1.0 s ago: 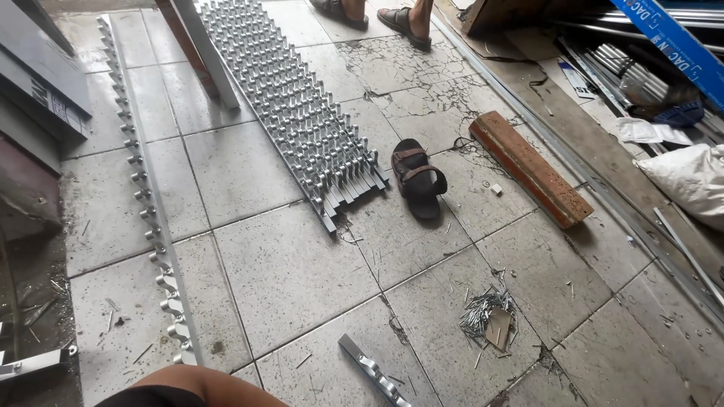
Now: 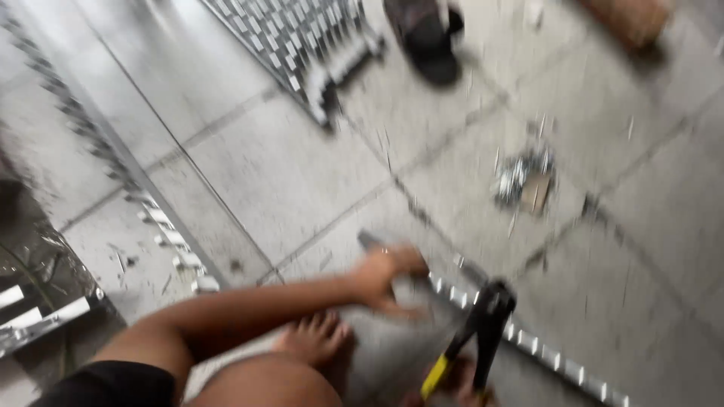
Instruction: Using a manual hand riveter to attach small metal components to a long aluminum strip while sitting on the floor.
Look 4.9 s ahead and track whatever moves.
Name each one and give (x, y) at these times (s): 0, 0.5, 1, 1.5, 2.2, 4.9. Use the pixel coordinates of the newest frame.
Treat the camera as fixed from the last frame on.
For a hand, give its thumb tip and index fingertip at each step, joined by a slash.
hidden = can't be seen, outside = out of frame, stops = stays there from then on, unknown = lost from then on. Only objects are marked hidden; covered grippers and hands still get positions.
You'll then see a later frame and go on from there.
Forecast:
black hand riveter with yellow grips: (475, 337) (429, 340) (440, 334) (441, 326) (430, 333) outside
long aluminum strip with metal clips: (511, 333) (533, 359) (528, 362) (536, 366) (536, 366) (546, 375)
left hand: (421, 310)/(422, 271) (395, 272)/(396, 260) (399, 272)/(394, 263) (442, 309)/(429, 312) (423, 273)/(445, 328) (425, 301)/(440, 285)
right hand: (472, 398)/(449, 362) (444, 377)/(435, 371) (454, 356)/(448, 385) (440, 371)/(453, 379) (421, 380)/(435, 383) outside

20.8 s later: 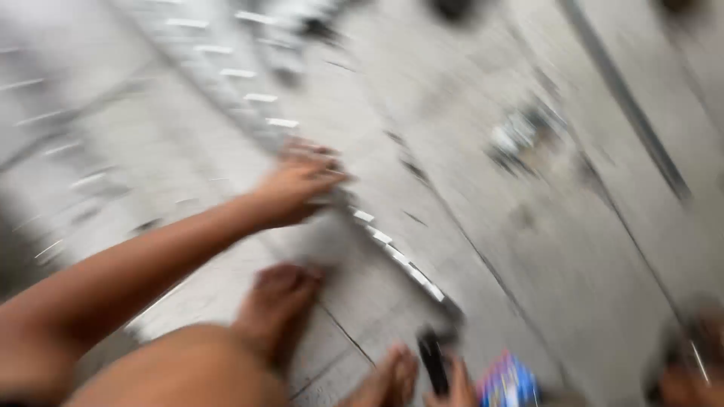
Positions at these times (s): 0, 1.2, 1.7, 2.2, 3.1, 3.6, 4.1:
black hand riveter with yellow grips: (433, 364) (407, 274) (362, 236) (421, 309) (417, 302) (412, 304) (419, 305)
long aluminum strip with metal clips: (303, 167) (413, 202) stops
small silver blind rivet: hidden hidden hidden (558, 406) (513, 343) (509, 332) (515, 331)
left hand: (331, 200)/(354, 174) (412, 314)/(411, 289) (457, 354)/(462, 359) (419, 306)/(421, 299) (427, 295)/(414, 292) (413, 292)/(406, 286) (418, 294)/(417, 289)
right hand: (431, 397)/(445, 363) (585, 393)/(588, 381) (615, 404)/(620, 398) outside (515, 340)/(523, 335) (513, 326)/(517, 321) (518, 331)/(526, 325)

